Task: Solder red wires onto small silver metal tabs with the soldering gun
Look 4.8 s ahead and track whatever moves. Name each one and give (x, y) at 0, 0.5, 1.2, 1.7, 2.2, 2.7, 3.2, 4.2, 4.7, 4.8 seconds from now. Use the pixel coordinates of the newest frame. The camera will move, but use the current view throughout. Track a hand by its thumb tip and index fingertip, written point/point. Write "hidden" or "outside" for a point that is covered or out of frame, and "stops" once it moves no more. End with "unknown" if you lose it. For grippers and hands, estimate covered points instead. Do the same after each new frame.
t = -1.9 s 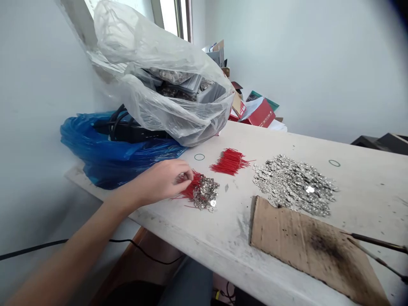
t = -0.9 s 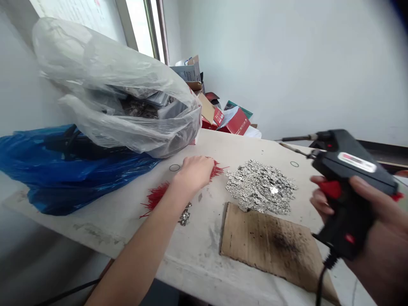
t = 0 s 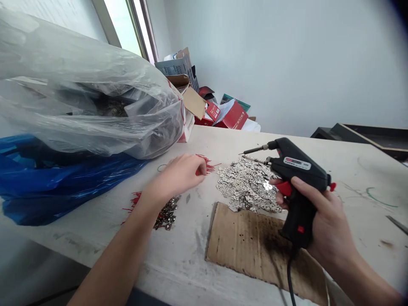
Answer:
black soldering gun: (300, 178) (299, 178) (301, 178) (310, 173) (307, 174) (307, 173) (306, 174) (313, 169) (307, 169) (307, 170)
short red wire: hidden (251, 199) (256, 200) hidden hidden hidden hidden (245, 231) stops
left hand: (202, 176)/(204, 179) (272, 203)/(262, 201) (277, 208)/(272, 204) (253, 230)/(251, 233) (251, 231)/(251, 236) (250, 234)/(246, 235) (253, 236)/(247, 236) (251, 198)/(251, 199) (248, 191)/(246, 194) (250, 187)/(248, 188)
right hand: (292, 174)/(281, 178) (274, 196)/(279, 179) (275, 196)/(278, 183) (290, 181)/(289, 175) (292, 182)/(289, 180) (291, 182)/(289, 180) (292, 182)/(288, 180) (306, 173)/(296, 171) (298, 174)/(291, 172) (298, 175)/(291, 172)

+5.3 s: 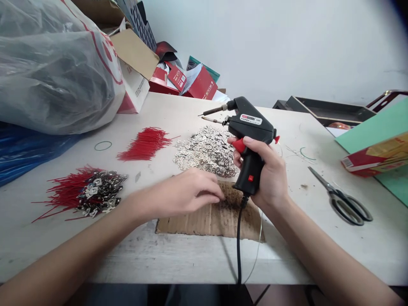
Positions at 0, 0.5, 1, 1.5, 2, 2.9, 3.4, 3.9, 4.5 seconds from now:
black soldering gun: (252, 131) (252, 131) (252, 131) (258, 127) (260, 125) (254, 128) stops
short red wire: (198, 201) (198, 201) (198, 201) (198, 201) (208, 202) (208, 200) (211, 200) stops
left hand: (220, 198)/(225, 204) (220, 200)/(229, 201) (219, 202)/(223, 202) (199, 195)/(200, 198) (193, 199)/(193, 204) (194, 199)/(195, 204) (201, 197)/(206, 207) stops
right hand: (244, 138)/(240, 138) (245, 135)/(240, 138) (246, 135)/(240, 136) (251, 131)/(245, 134) (254, 131)/(248, 132) (250, 132)/(242, 134) (249, 132)/(242, 135) stops

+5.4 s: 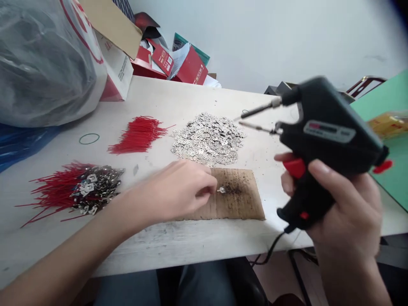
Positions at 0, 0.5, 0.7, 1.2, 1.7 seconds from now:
black soldering gun: (327, 143) (306, 220) (304, 219) (292, 222) (288, 221)
right hand: (308, 156)/(300, 148) (295, 231)/(283, 219) (292, 232)/(282, 218) (279, 237)/(271, 228) (275, 237)/(271, 233)

